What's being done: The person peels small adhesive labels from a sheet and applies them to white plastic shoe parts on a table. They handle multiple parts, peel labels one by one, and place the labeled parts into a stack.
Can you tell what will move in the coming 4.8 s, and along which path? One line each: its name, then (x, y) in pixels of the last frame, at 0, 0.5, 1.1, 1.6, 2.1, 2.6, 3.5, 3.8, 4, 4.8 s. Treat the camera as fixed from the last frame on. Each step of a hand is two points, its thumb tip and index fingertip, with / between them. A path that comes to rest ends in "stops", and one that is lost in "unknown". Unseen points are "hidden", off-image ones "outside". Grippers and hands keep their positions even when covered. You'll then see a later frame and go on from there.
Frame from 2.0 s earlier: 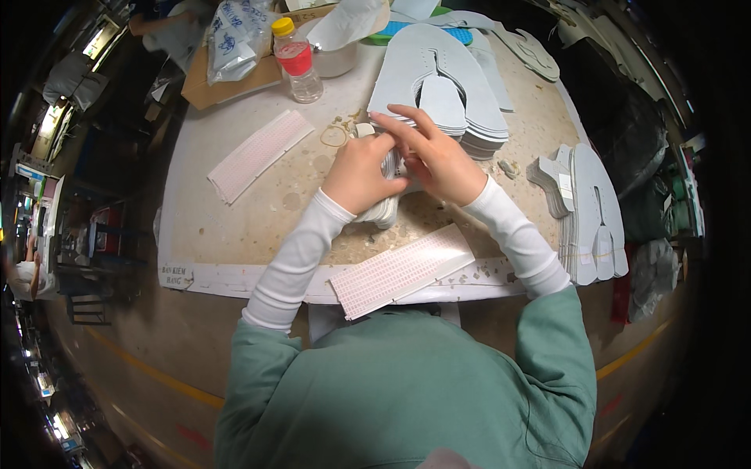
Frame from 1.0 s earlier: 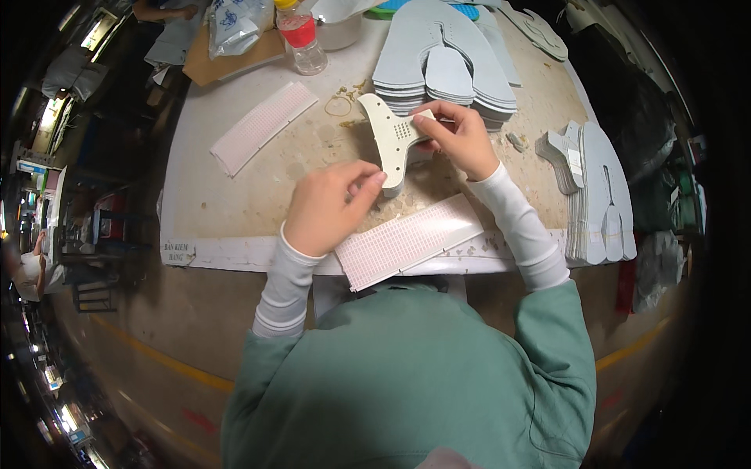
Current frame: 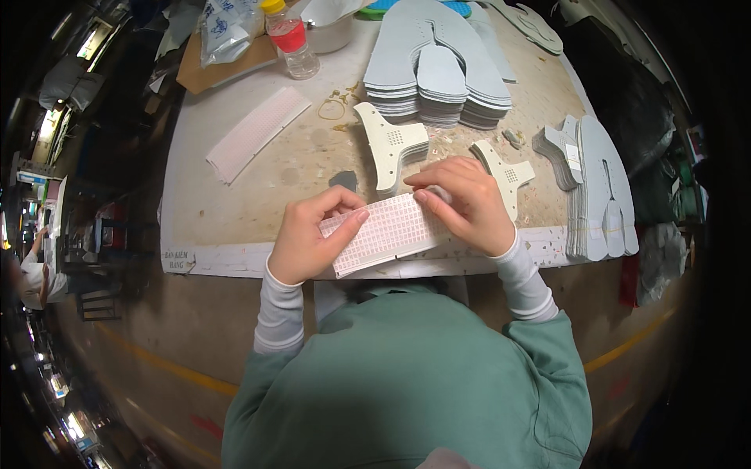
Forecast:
left hand: (363, 215)/(358, 213) (352, 215)/(352, 209) (354, 212)/(353, 206) (360, 216)/(359, 209) (367, 215)/(366, 211) (372, 216)/(371, 211) (374, 224)/(368, 207) (381, 215)/(378, 207) stops
right hand: (422, 198)/(417, 185) (417, 203)/(415, 191) (412, 195)/(413, 185) (411, 201)/(402, 173) (412, 202)/(399, 167) (409, 200)/(415, 144) (392, 203)/(380, 166) (392, 203)/(380, 167) (394, 202)/(387, 160) (396, 204)/(378, 163)

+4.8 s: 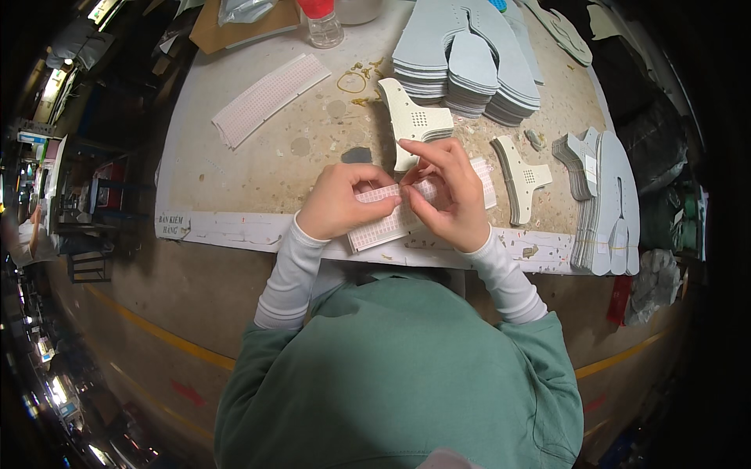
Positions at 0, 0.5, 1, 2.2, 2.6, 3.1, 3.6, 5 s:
left hand: (393, 202)/(390, 193) (385, 206)/(380, 198) (377, 204)/(375, 197) (421, 131)/(416, 110) (419, 129)/(419, 105) (421, 133)/(415, 113) (416, 128)/(414, 108) (422, 136)/(420, 112)
right hand: (412, 188)/(401, 143) (413, 192)/(398, 148) (399, 200)/(367, 170) (444, 109)/(447, 104) (437, 124)/(438, 119) (440, 121)/(434, 101) (441, 117)/(441, 104) (441, 121)/(437, 99)

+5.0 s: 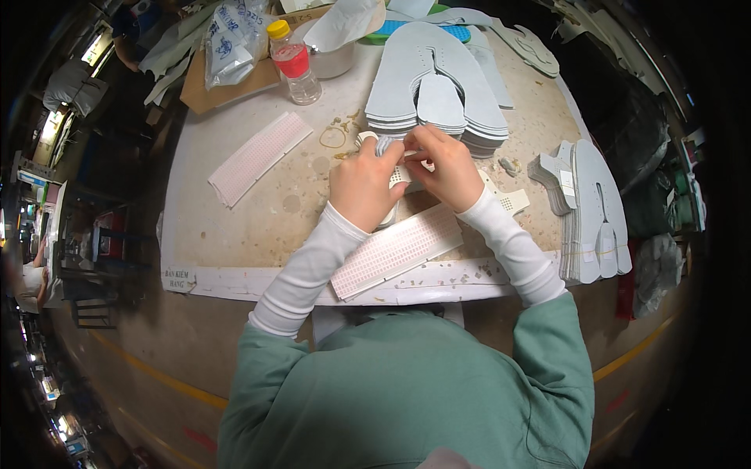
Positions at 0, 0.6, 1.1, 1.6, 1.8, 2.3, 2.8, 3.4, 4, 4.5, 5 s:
small bunch of cream T-shaped shoe parts: hidden hidden hidden (385, 157) (400, 166) (467, 154) (509, 203) hidden hidden hidden hidden
left hand: (401, 182)/(395, 161) (398, 180)/(401, 161) (393, 174)/(400, 154) (393, 179)/(393, 161) (397, 186)/(400, 152) (341, 256)/(335, 230) (342, 246)/(341, 238) (358, 238)/(362, 231) (357, 234)/(364, 231) (360, 240)/(364, 237) (329, 240)/(321, 223)
right hand: (417, 166)/(410, 146) (418, 169)/(376, 122) (418, 168)/(386, 117) (419, 145)/(406, 120) (411, 142)/(402, 141) (497, 147)/(486, 120) (536, 181)/(539, 163) (387, 236)/(383, 215) (388, 228)/(390, 219) (380, 235)/(371, 211) (439, 183)/(437, 170)

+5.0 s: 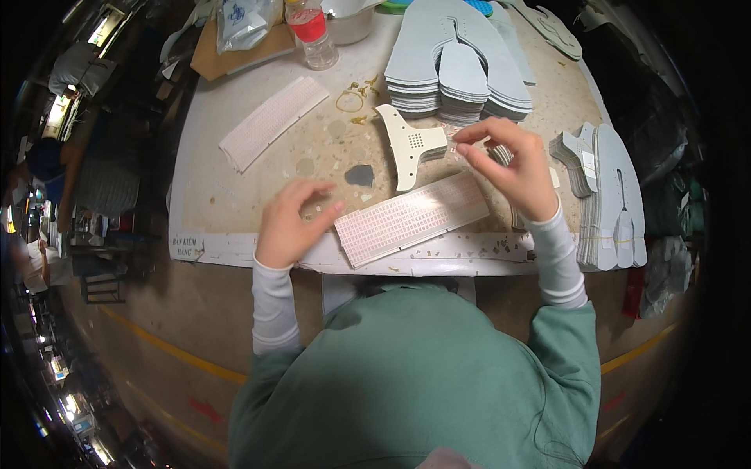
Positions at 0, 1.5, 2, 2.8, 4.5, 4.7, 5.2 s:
bundle of cream and grey T-shaped shoe parts: (516, 176) (516, 176) (516, 176) (516, 176) (434, 168) (324, 182) (308, 182)
left hand: (343, 205)/(335, 188) (416, 148)/(413, 126) (415, 147)/(412, 125) (364, 169)/(363, 135) (341, 210)/(353, 162) (342, 192)/(320, 159) (335, 195)/(293, 160)
right hand: (462, 150)/(459, 136) (433, 138)/(434, 127) (434, 137)/(433, 125) (450, 133)/(437, 119) (463, 170)/(478, 133) (348, 192)/(356, 133) (306, 232)/(310, 159)

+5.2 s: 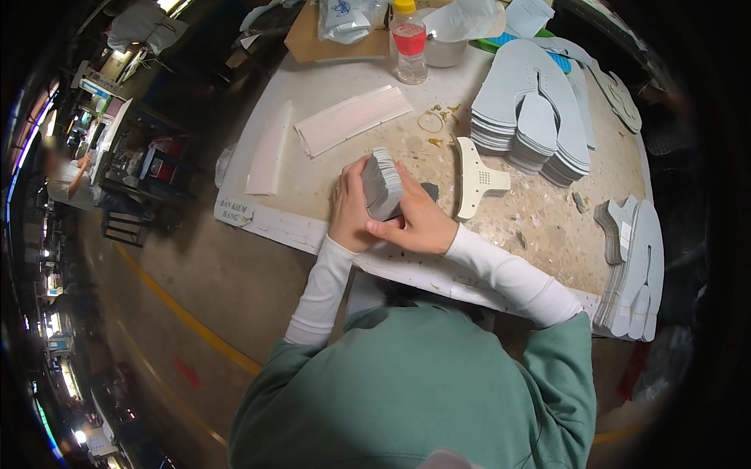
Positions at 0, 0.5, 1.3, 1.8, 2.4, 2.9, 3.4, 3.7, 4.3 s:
stack of cream T-shaped shoe parts: (479, 178) (479, 178) (479, 178) (479, 178) (479, 178) (479, 178) (479, 178) (479, 178) (500, 185)
bundle of cream and grey T-shaped shoe parts: (381, 184) (373, 178) (395, 188) (458, 191) (437, 195) (413, 187) (471, 278) (471, 291) (574, 233)
yellow rubber band: hidden hidden (522, 157) (509, 142) (500, 181) (448, 223) (511, 227) (464, 280) (568, 245)
left hand: (397, 204)/(367, 160) (390, 199)/(353, 161) (385, 203)/(406, 177) (460, 215)/(449, 172) (410, 194)/(457, 166) (376, 155)/(426, 165) (458, 303)/(481, 251) (468, 303)/(479, 271) (495, 193)/(494, 161)
right hand: (365, 230)/(383, 164) (417, 124)/(427, 114) (516, 162)/(523, 165) (465, 235)/(488, 114) (587, 215)/(521, 145) (480, 303)/(491, 296) (518, 254)/(468, 205) (475, 267)/(465, 238) (596, 236)/(588, 213)

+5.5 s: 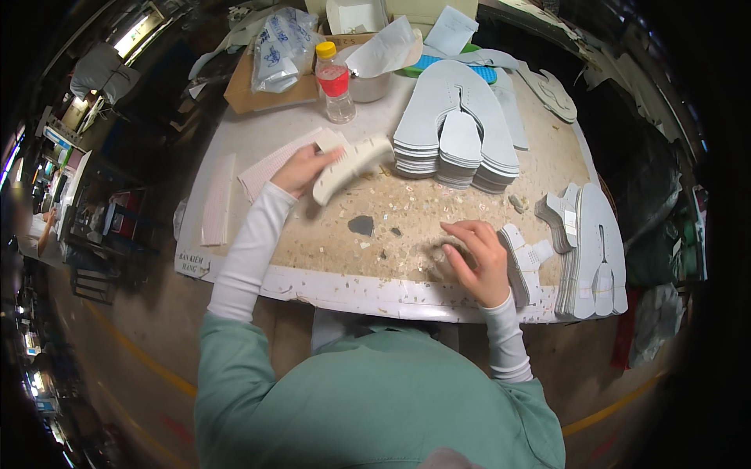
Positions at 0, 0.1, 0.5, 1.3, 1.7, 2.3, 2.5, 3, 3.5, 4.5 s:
stack of cream T-shaped shoe parts: (350, 164) (347, 129) (391, 109) stops
stack of grey shoe tongue pieces: (460, 143) (460, 143) (460, 143) (460, 143) (457, 139) (458, 140) (459, 142) (459, 152) (409, 245) (414, 211)
left hand: (344, 153)/(347, 147) (334, 124)/(338, 124) (386, 102)/(382, 107) (396, 97)/(408, 114) (403, 110)/(411, 105) (401, 160)/(411, 162) (406, 166)/(417, 168) (446, 226)/(424, 163) (397, 270)/(397, 213) (274, 178)/(262, 168)
right hand: (448, 250)/(448, 227) (442, 249)/(442, 229) (440, 253)/(438, 239) (441, 273)/(437, 253) (457, 174)/(445, 126) (457, 176)/(446, 129) (460, 173)/(445, 126) (459, 193)/(465, 134) (477, 225)/(466, 201) (435, 213)/(440, 203)

